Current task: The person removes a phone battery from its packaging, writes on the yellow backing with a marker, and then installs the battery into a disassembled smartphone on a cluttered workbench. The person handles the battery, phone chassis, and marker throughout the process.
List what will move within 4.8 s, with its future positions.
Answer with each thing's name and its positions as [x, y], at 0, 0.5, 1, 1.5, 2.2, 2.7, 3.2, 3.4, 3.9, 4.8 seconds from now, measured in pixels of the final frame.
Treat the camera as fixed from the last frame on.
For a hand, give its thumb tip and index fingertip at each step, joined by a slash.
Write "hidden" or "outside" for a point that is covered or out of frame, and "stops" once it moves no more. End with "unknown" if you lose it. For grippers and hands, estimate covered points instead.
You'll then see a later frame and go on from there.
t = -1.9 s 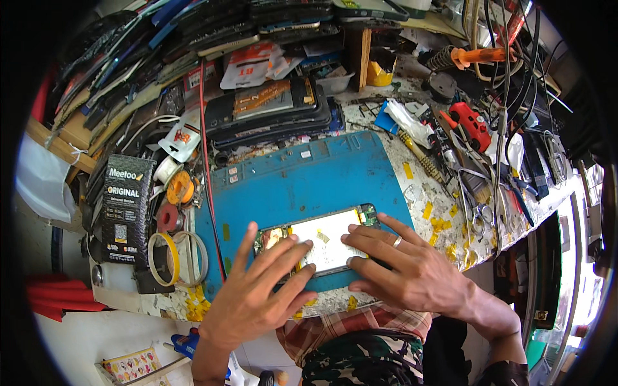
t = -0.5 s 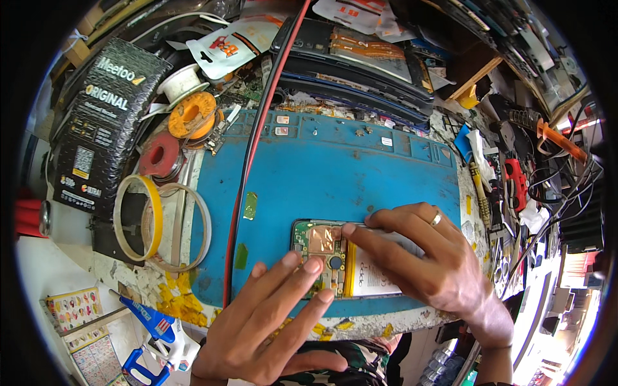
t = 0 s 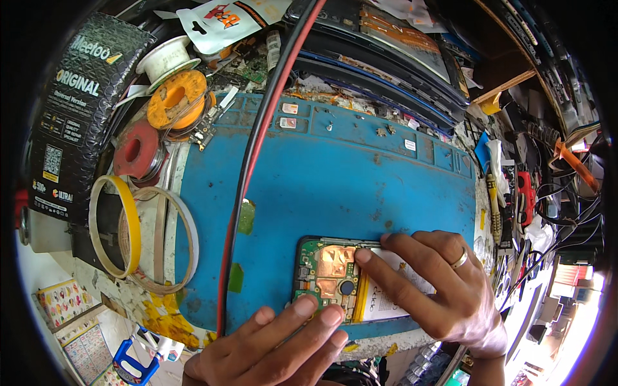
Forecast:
left hand: outside/[325, 336] [371, 379]/[335, 287] [373, 382]/[332, 287] [375, 379]/[329, 290] [373, 379]/[332, 284] [371, 381]/[329, 286] [371, 379]/[322, 276] [370, 378]/[322, 278] [366, 378]/[327, 279] [361, 379]/[320, 275]
right hand: [395, 284]/[373, 251] [391, 284]/[367, 255] [392, 286]/[369, 258] [390, 277]/[366, 259] [391, 281]/[372, 254] [380, 282]/[366, 264] [390, 292]/[366, 268] [390, 294]/[361, 273] [396, 284]/[363, 260] [399, 286]/[361, 255]

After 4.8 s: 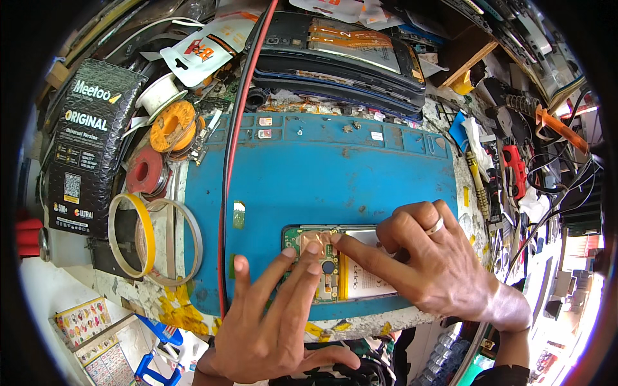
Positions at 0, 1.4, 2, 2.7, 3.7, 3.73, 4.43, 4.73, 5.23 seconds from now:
disassembled smartphone with white battery: [359, 262] [360, 265] [369, 268] [380, 281] [403, 318] [400, 318] [460, 299] [461, 307] [418, 327]
left hand: [360, 360]/[306, 260] [359, 356]/[310, 273] [359, 356]/[309, 273] [361, 354]/[311, 266] outside/[204, 331] outside/[198, 338] [375, 330]/[276, 242] [364, 304]/[348, 190] [350, 298]/[338, 175]
right hand: [385, 267]/[343, 240] [377, 302]/[346, 291] [378, 300]/[345, 281] [381, 266]/[340, 245] [382, 291]/[380, 208] [381, 294]/[379, 213] [390, 275]/[392, 197] [352, 276]/[361, 204] [425, 347]/[417, 319]

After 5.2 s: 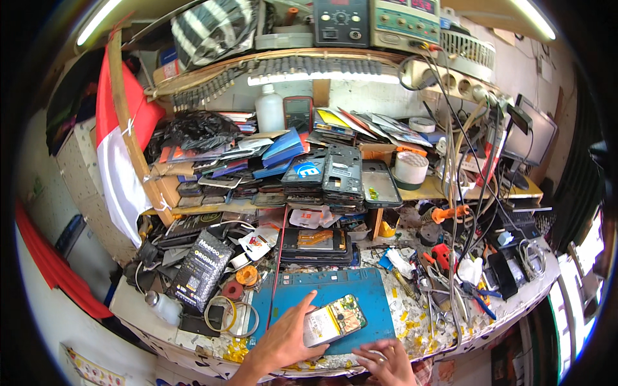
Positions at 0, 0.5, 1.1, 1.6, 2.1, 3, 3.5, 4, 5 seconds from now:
disassembled smartphone with white battery: [328, 323] [332, 327] hidden hidden [331, 310] stops
thin dark phone frame: [306, 168] [306, 168] [306, 168] [306, 168] [306, 168] [306, 168] [308, 166] [305, 167] [312, 205]
left hand: [328, 350]/[311, 292] [331, 350]/[323, 303] [326, 358]/[322, 320] [317, 362]/[326, 335] [327, 357]/[321, 318] [295, 213]/[295, 193] [303, 189]/[306, 171] [292, 176]/[296, 157] [284, 234]/[305, 218]

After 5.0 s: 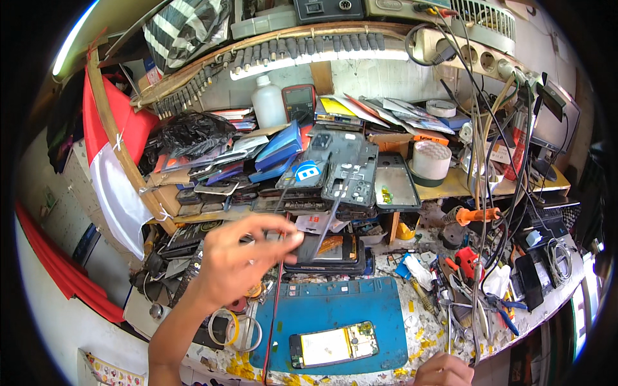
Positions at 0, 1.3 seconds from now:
thin dark phone frame: [309, 217] [347, 311]
left hand: [279, 251]/[298, 235] [283, 319]/[286, 302]
right hand: outside/[414, 379] [398, 317]/[401, 297]

